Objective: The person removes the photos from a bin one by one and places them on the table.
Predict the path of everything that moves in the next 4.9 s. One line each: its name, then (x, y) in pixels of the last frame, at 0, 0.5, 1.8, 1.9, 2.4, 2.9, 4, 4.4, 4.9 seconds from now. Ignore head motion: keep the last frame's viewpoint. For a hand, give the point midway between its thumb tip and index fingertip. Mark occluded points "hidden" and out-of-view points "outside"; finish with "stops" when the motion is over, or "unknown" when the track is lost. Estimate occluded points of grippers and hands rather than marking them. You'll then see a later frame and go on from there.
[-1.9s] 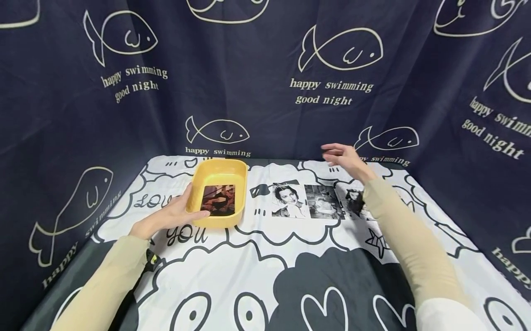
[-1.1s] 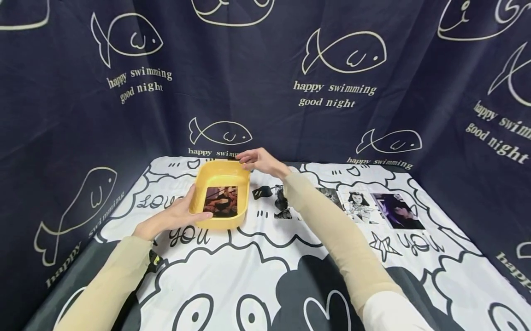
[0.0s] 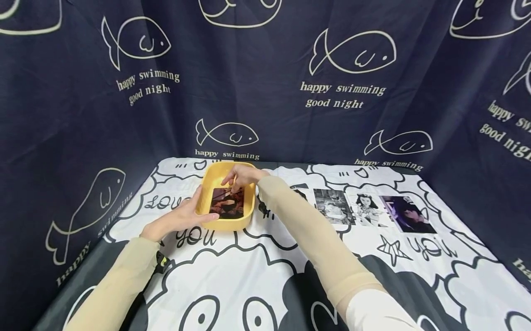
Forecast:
red-toned color photo: (227, 203) (226, 203) (226, 199) (227, 198) (227, 188) (246, 185) (298, 248) stops
right hand: (232, 189) (233, 193) (231, 186) (232, 184) (236, 169) (254, 166) (305, 223) (305, 225) (300, 226)

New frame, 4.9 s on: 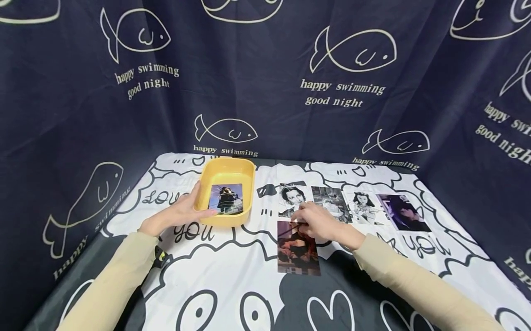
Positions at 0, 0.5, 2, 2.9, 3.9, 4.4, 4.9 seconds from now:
blue photo of a figure in a dark dress: (226, 199) (226, 199) (226, 198) (226, 197) (225, 191) (230, 182) (255, 182)
right hand: (298, 223) (257, 181) (233, 188) (233, 190) (230, 177) (238, 164) (262, 164)

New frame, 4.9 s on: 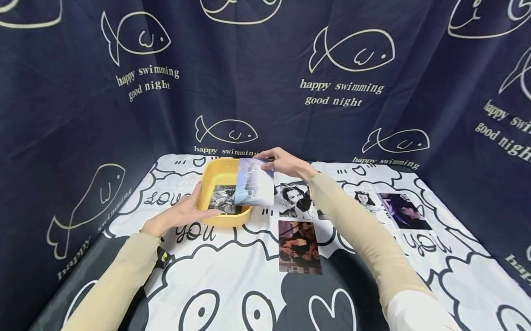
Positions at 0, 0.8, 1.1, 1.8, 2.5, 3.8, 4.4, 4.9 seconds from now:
blue photo of a figure in a dark dress: (255, 182) (316, 223) (337, 239) (338, 243) (343, 236) stops
right hand: (262, 164) (320, 201) (340, 216) (342, 227) (292, 193) (231, 183) (232, 185) (234, 188)

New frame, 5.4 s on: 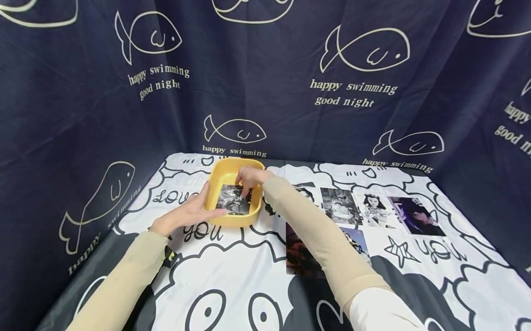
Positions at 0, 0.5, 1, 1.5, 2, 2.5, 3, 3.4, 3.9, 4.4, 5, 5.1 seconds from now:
black-and-white scene photo: (234, 200) (232, 201) (233, 200) (231, 200) (230, 199) (229, 197) (232, 194) (236, 186) (254, 180) (291, 192) (351, 218) (362, 226)
right hand: (243, 191) (245, 192) (246, 194) (247, 195) (246, 194) (241, 190) (241, 181) (246, 170) (264, 165) (298, 173) (357, 200) (367, 206)

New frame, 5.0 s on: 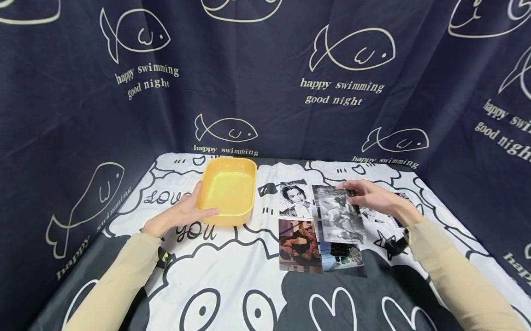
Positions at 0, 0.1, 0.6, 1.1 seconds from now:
black-and-white scene photo: (341, 214) (352, 222) (382, 245) (383, 249)
right hand: (347, 196) (357, 202) (386, 223) (385, 230)

